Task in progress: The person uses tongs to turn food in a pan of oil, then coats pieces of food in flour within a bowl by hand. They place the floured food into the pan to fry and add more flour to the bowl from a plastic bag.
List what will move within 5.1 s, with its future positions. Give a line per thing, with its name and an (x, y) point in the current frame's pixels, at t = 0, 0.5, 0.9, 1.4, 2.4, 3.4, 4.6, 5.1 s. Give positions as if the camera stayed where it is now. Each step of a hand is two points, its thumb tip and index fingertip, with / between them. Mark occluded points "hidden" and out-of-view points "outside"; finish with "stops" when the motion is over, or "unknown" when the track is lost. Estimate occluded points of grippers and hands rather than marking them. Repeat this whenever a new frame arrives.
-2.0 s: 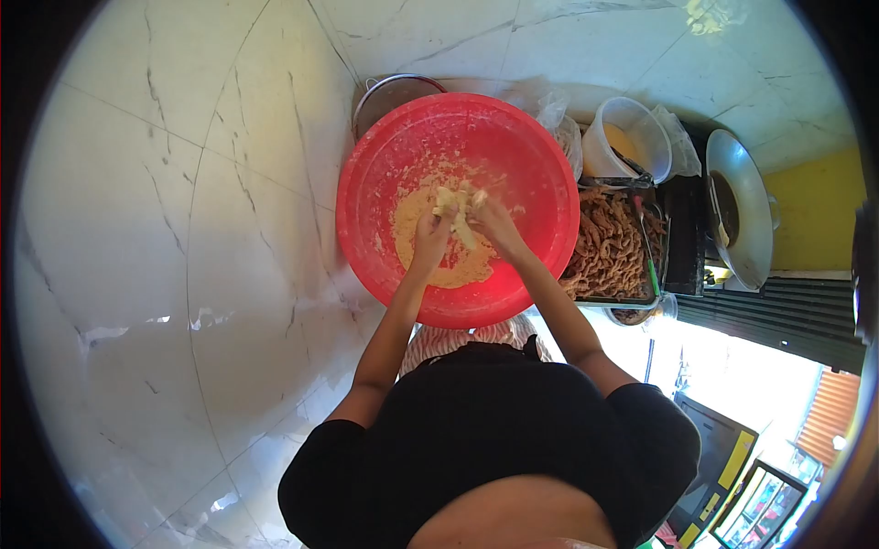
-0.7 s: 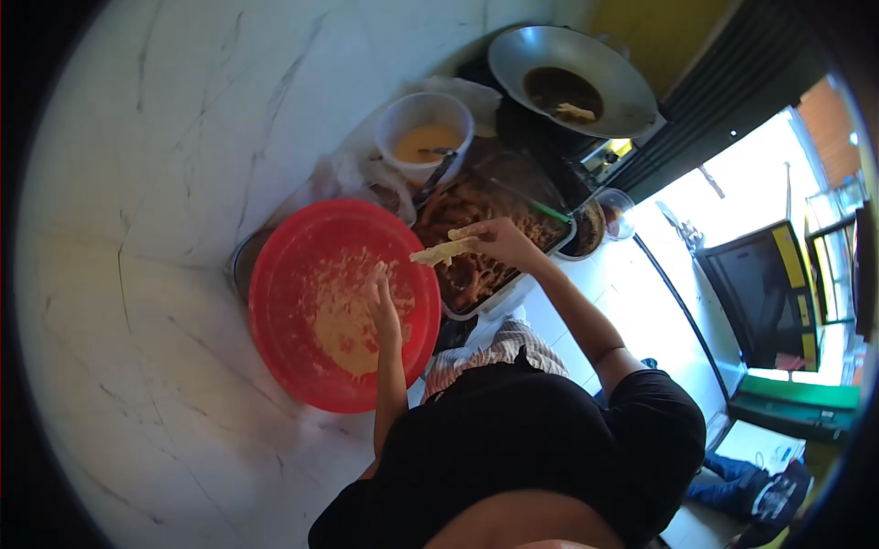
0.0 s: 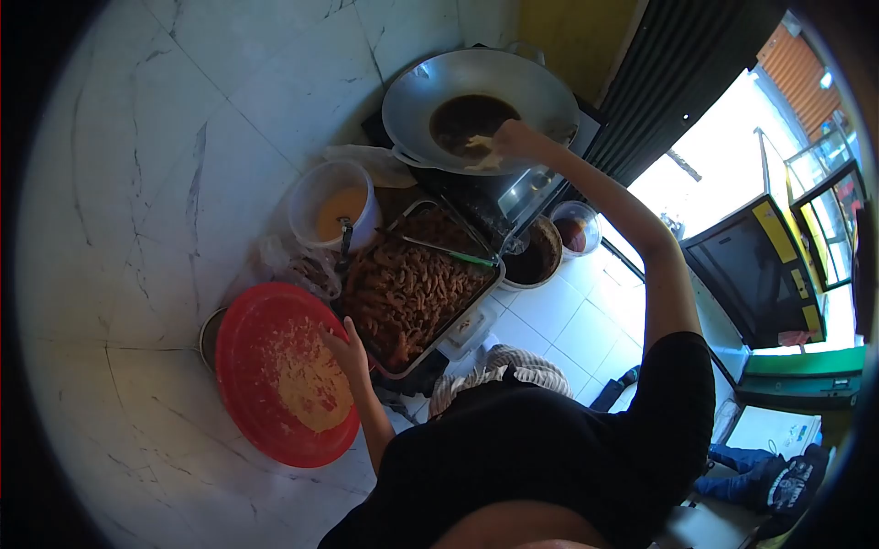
metal tongs with green handle: (449, 253) (449, 253) (449, 253) (427, 234) (428, 230) (544, 266) (543, 109) (519, 107)
flour-coated food strip: (488, 161) (482, 150) (479, 150) (479, 150) (479, 150) (479, 150) (479, 150) (480, 131)
left hand: (347, 319)/(322, 324) (341, 317)/(325, 323) (336, 330)/(326, 329) (356, 348)/(338, 350) (359, 348)/(338, 350) (409, 325)/(401, 316) (498, 259)/(490, 257) (505, 237)/(491, 237)
right hand: (500, 153)/(492, 145) (486, 125)/(479, 123) (442, 269)/(435, 257) (456, 260)/(460, 247) (445, 252)/(456, 214) (572, 306)/(570, 273) (564, 122)/(540, 101) (540, 117)/(533, 103)

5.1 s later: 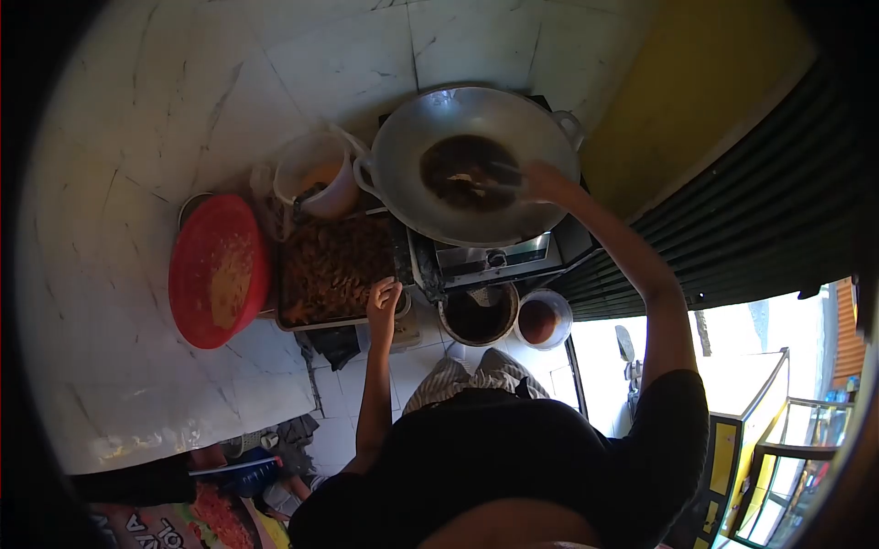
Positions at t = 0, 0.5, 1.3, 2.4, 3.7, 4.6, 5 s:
metal tongs with green handle: (508, 178) (520, 168) (507, 184) (500, 181) (518, 193) (526, 174) (516, 173)
right hand: (522, 199)/(528, 181) (543, 184)/(549, 166) (521, 204)/(527, 186) (516, 198)/(516, 178) (533, 209)/(533, 185) (541, 186)/(547, 166) (534, 183)/(544, 166)

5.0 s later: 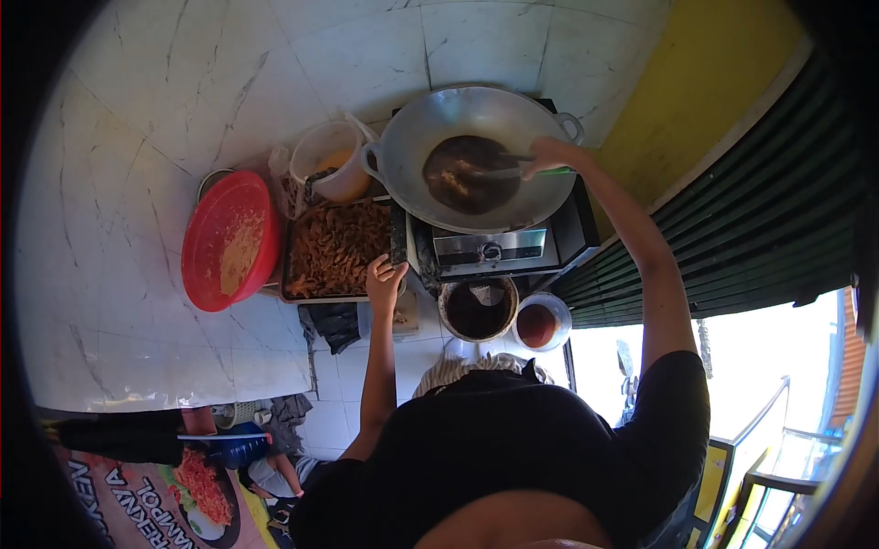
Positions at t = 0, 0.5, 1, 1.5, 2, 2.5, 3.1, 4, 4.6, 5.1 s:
metal tongs with green handle: (514, 167) (503, 163) (499, 179) (515, 149) (498, 168) (507, 181) (521, 157) (495, 181) (505, 152) (503, 179)
flour-coated food strip: (456, 184) (448, 163) (441, 178) (489, 140) (461, 160) (466, 175) (467, 150) (463, 173) stops
right hand: (530, 178)/(541, 163) (517, 179)/(525, 160) (516, 193)/(516, 172) (531, 164)/(538, 152) (509, 186)/(520, 174) (519, 201)/(528, 185) (532, 175)/(543, 160) (514, 201)/(519, 178) (518, 168)/(523, 150) (519, 196)/(522, 178)

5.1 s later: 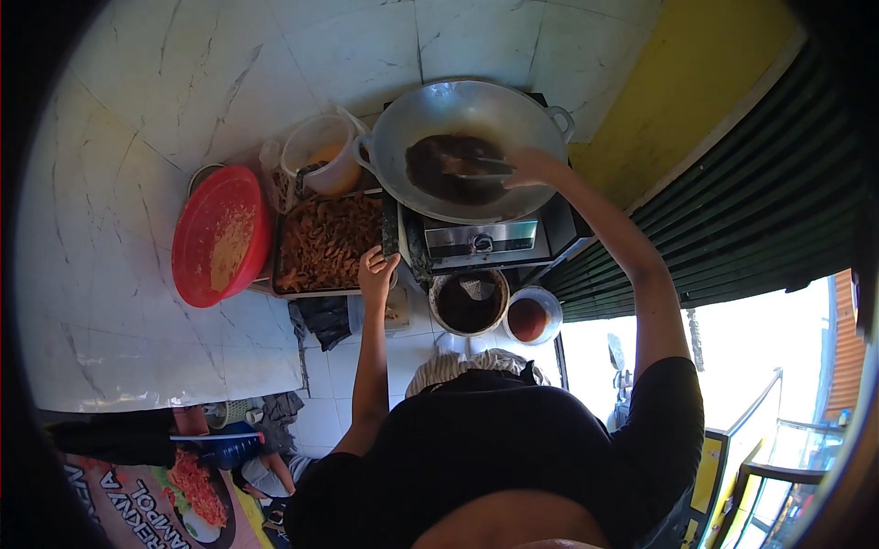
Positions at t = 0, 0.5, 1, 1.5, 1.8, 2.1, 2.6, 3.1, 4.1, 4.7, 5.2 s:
metal tongs with green handle: (494, 170) (508, 173) (501, 170) (504, 171) (505, 169) (504, 177) (508, 174) (496, 182) (529, 167) (501, 177) (517, 151)
flour-coated food strip: (453, 165) (461, 173) (454, 167) (441, 167) (445, 164) (451, 167) (451, 167) (433, 175) (478, 167) (462, 164) (462, 164)
flour-coated food strip: hidden (469, 161) hidden hidden hidden (470, 145) (470, 145) (470, 145) (470, 145) (470, 145) (469, 137)
right hand: (511, 186)/(514, 169) (529, 192)/(525, 166) (529, 185)/(518, 164) (528, 187)/(522, 170) (527, 186)/(522, 166) (529, 193)/(524, 173) (527, 190)/(524, 171) (517, 185)/(518, 182) (535, 169)/(551, 176) (517, 192)/(522, 179) (532, 166)/(533, 144)

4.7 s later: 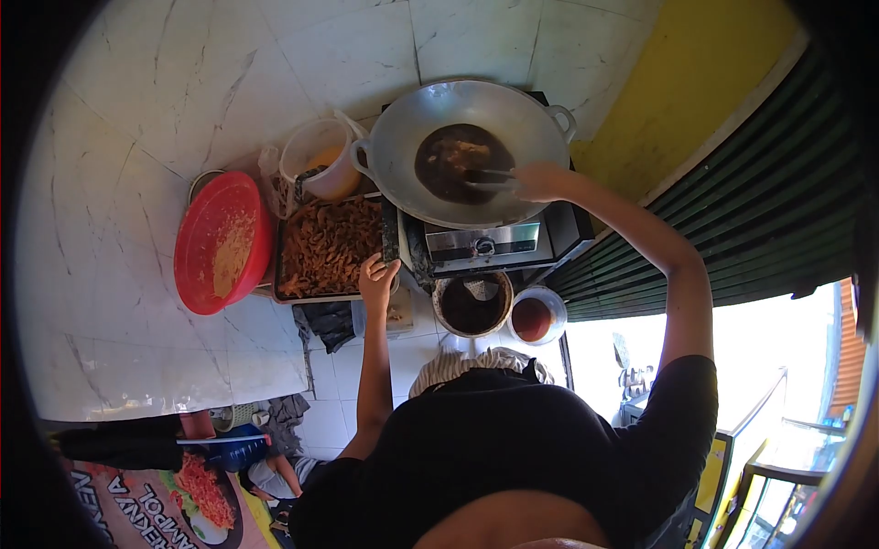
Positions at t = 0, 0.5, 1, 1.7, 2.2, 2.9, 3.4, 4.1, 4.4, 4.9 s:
metal tongs with green handle: (501, 180) (518, 153) (511, 159) (538, 167) (521, 167) (512, 166) (532, 156) (531, 157) (497, 165) (485, 175)
flour-coated food strip: (461, 163) (461, 163) (461, 163) (461, 163) (461, 163) (461, 163) (461, 163) (461, 163) (451, 162) (437, 161)
flour-coated food strip: (471, 147) (466, 143) (467, 139) (495, 144) (478, 155) (478, 144) (488, 136) (485, 142) hidden hidden
right hand: (518, 195)/(523, 182) (533, 168)/(534, 145) (528, 171)/(534, 164) (539, 161)/(549, 174) (537, 199)/(543, 179) (532, 187)/(533, 176) (547, 173)/(558, 168) (542, 172)/(561, 169) (506, 176)/(525, 172) (503, 185)/(519, 176)

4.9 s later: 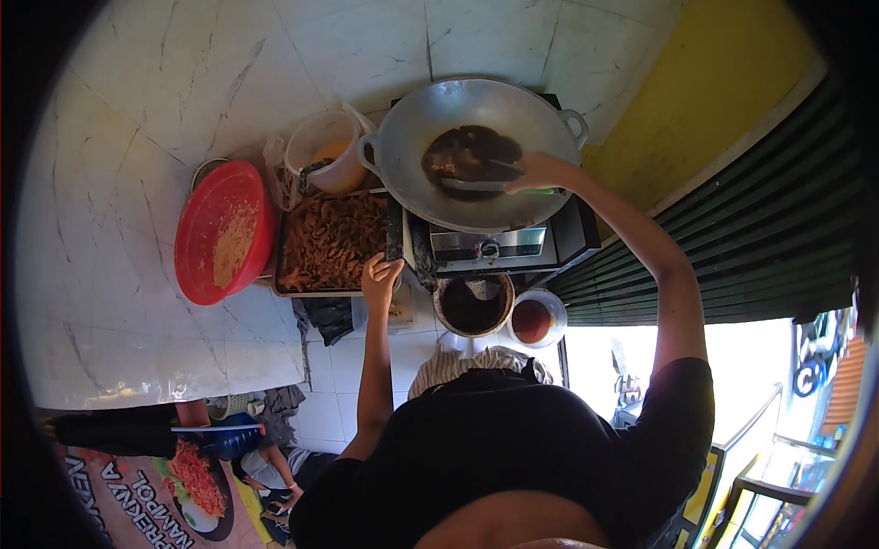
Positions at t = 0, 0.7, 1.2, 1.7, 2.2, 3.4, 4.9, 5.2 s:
red plastic basin: (224, 232) (224, 232) (224, 232) (224, 232) (224, 232) (224, 232) (196, 208) (199, 209)
metal tongs with green handle: (494, 178) (528, 164) (477, 155) (301, 247) (332, 223) (264, 216) stops
flour-coated food strip: (446, 162) (468, 161) (468, 177) hidden hidden hidden hidden hidden
left hand: (400, 262)/(382, 254) (398, 263)/(380, 256) (394, 384)/(388, 389) (363, 444)/(363, 445) (238, 272)/(228, 267) (189, 226)/(185, 219) (150, 227)/(150, 225) (157, 228)/(156, 225)
right hand: (512, 190)/(528, 181) (544, 182)/(554, 171) (504, 170)/(508, 148) (330, 254)/(341, 233) (341, 239)/(366, 228) (236, 192)/(233, 187) (223, 173)/(217, 171) (220, 171)/(216, 165)

